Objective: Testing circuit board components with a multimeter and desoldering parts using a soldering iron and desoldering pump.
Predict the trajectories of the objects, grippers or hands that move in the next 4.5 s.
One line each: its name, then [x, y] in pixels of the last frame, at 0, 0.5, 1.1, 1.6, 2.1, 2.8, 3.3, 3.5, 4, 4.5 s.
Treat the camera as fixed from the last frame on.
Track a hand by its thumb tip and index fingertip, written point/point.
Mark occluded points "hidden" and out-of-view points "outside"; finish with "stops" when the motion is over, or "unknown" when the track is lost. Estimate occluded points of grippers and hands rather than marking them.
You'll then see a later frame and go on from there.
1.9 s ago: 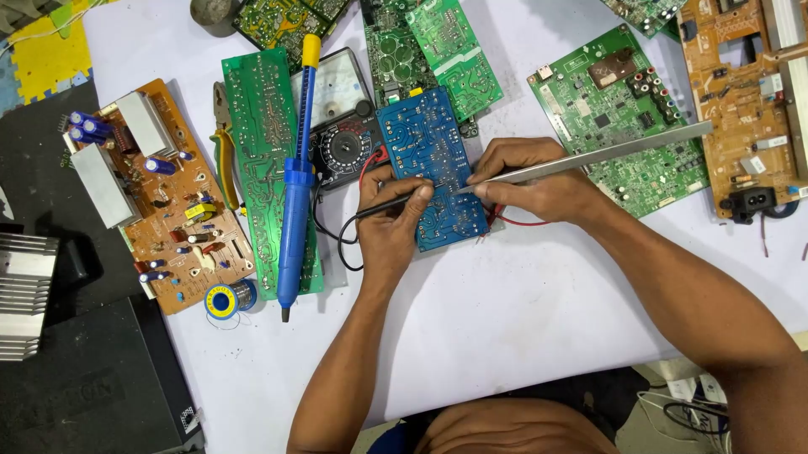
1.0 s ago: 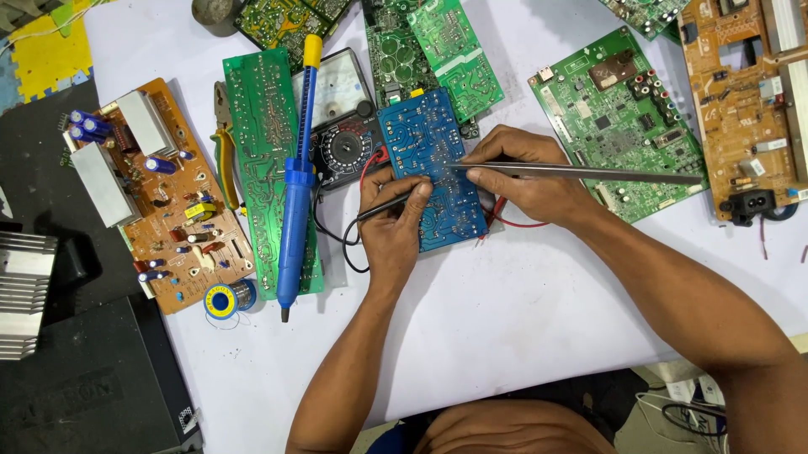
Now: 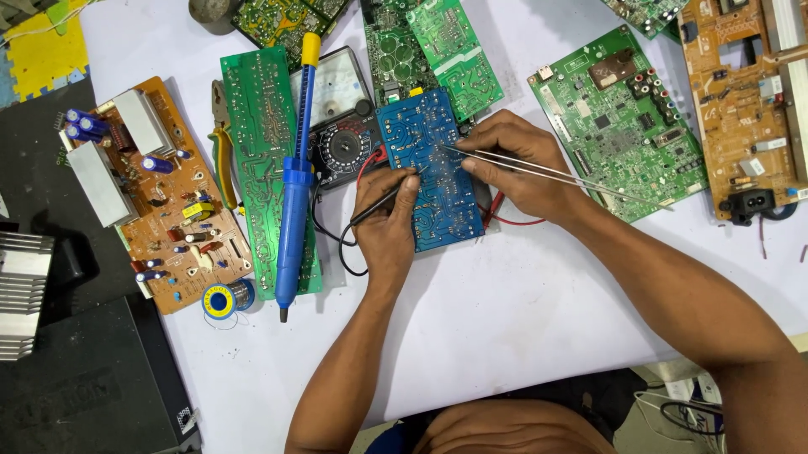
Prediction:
long metal tweezers: [555, 175] [556, 181] [575, 175] [571, 173] [559, 199] [554, 182] [562, 177] [564, 179] [563, 192] [579, 181]
right hand: [465, 160]/[460, 145] [463, 173]/[461, 160] [468, 189]/[466, 182] [463, 185]/[463, 176] [463, 192]/[460, 179] [459, 180]/[459, 167] [460, 181]/[456, 168] [460, 180]/[456, 167] [460, 189]/[457, 177] [469, 185]/[469, 175]

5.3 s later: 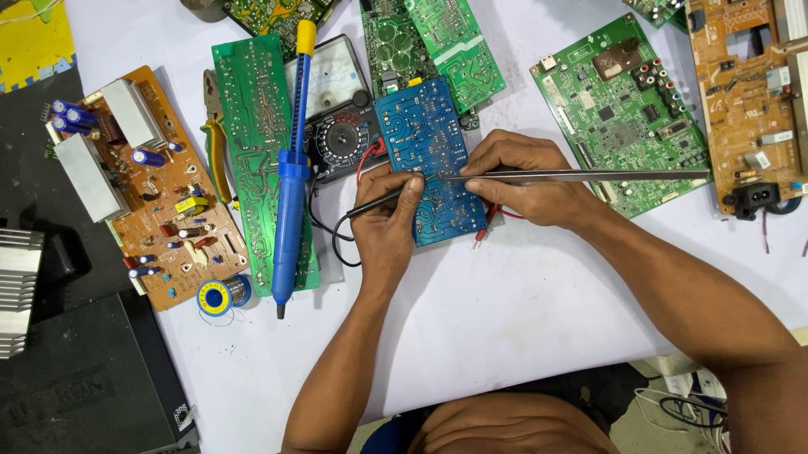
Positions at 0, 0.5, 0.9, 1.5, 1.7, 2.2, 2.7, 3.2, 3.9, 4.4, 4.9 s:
long metal tweezers: [578, 175] [573, 188] [556, 194] [560, 178] [561, 175] [563, 176] [568, 169] [569, 178] [580, 165] stops
left hand: [418, 180]/[419, 178] [420, 183]/[421, 179] [416, 165]/[413, 158] [423, 165]/[418, 154] [424, 167]/[421, 156] [414, 163]/[412, 151] [418, 166]/[417, 158] [418, 171]/[419, 163] [428, 180]/[428, 172] [429, 184]/[430, 178] [432, 190]/[432, 185]
right hand: [469, 183]/[464, 176] [467, 189]/[464, 182] [456, 185]/[456, 173] [456, 164]/[452, 151] [461, 157]/[458, 146] [459, 161]/[459, 149] [466, 167]/[464, 154] [468, 174]/[466, 161] [466, 179]/[465, 172] [472, 184]/[471, 181] [473, 182]/[473, 176]

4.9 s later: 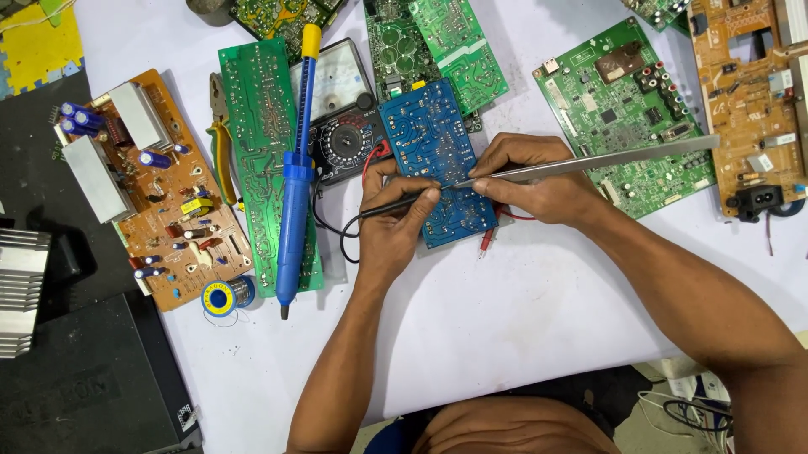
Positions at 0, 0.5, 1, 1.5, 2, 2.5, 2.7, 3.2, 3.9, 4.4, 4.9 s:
long metal tweezers: [586, 163] [589, 163] [597, 157] [597, 156] [594, 155] [598, 160] [597, 161] [600, 148] [602, 150] [601, 141] [599, 150]
right hand: [476, 184]/[475, 177] [482, 167]/[482, 162] [484, 178]/[483, 173] [484, 174]/[483, 168] [483, 175]/[482, 167] [486, 176]/[485, 167] [485, 172]/[486, 164] [490, 177]/[491, 173] [491, 170]/[490, 160] [489, 190]/[492, 183] [492, 179]/[489, 172]

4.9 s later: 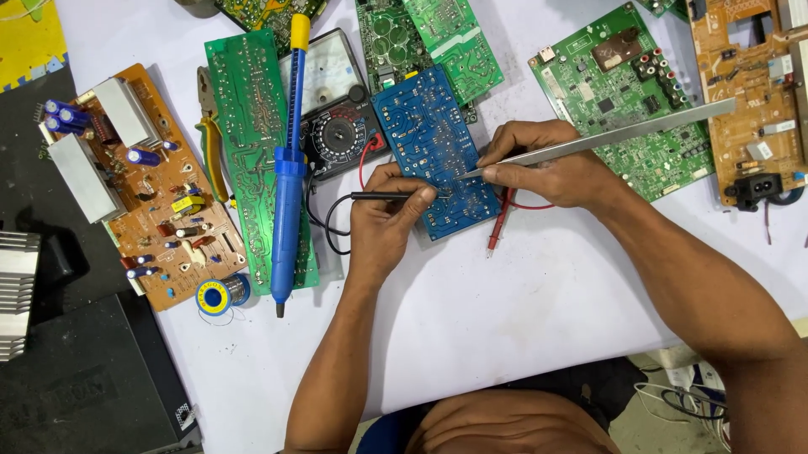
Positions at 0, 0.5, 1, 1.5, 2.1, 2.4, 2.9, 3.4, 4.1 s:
long metal tweezers: [596, 141] [594, 140] [601, 139] [597, 150] [592, 151] [590, 147] [587, 147] [586, 146] [574, 110]
left hand: [429, 191]/[430, 191] [430, 191]/[431, 190] [440, 189]/[436, 177] [432, 177]/[430, 167] [433, 182]/[430, 172] [433, 177]/[431, 168] [429, 176]/[427, 168] [432, 173]/[426, 161] [422, 160]/[419, 150]
right hand: [487, 172]/[485, 166] [480, 185]/[481, 181] [486, 165]/[485, 158] [484, 169]/[483, 158] [480, 173]/[479, 160] [478, 162]/[477, 154] [477, 155]/[476, 144] [474, 156]/[473, 143] [459, 139]/[459, 129]

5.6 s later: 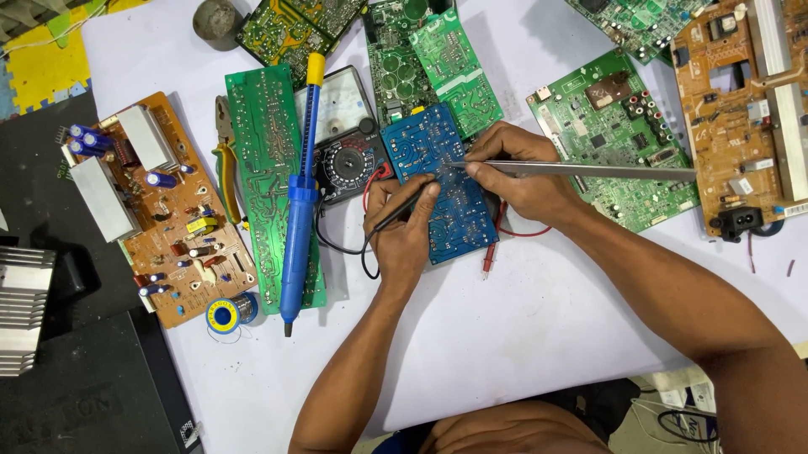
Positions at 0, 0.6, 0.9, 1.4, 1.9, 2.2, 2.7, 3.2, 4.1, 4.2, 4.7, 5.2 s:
long metal tweezers: [574, 170] [570, 162] [571, 170] [578, 166] [571, 167] [570, 167] [563, 168] [557, 171] [577, 161] [577, 154] stops

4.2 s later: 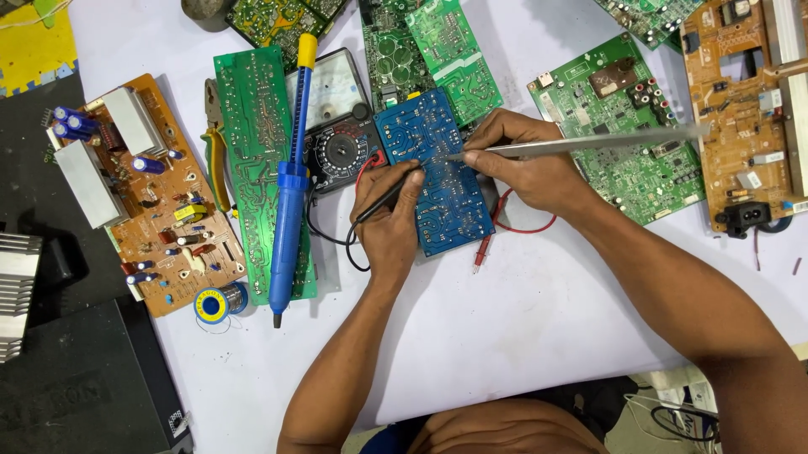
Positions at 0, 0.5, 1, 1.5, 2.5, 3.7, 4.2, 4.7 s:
long metal tweezers: [576, 144] [583, 135] [579, 140] [574, 152] [578, 143] [577, 148] [572, 155] [569, 162]

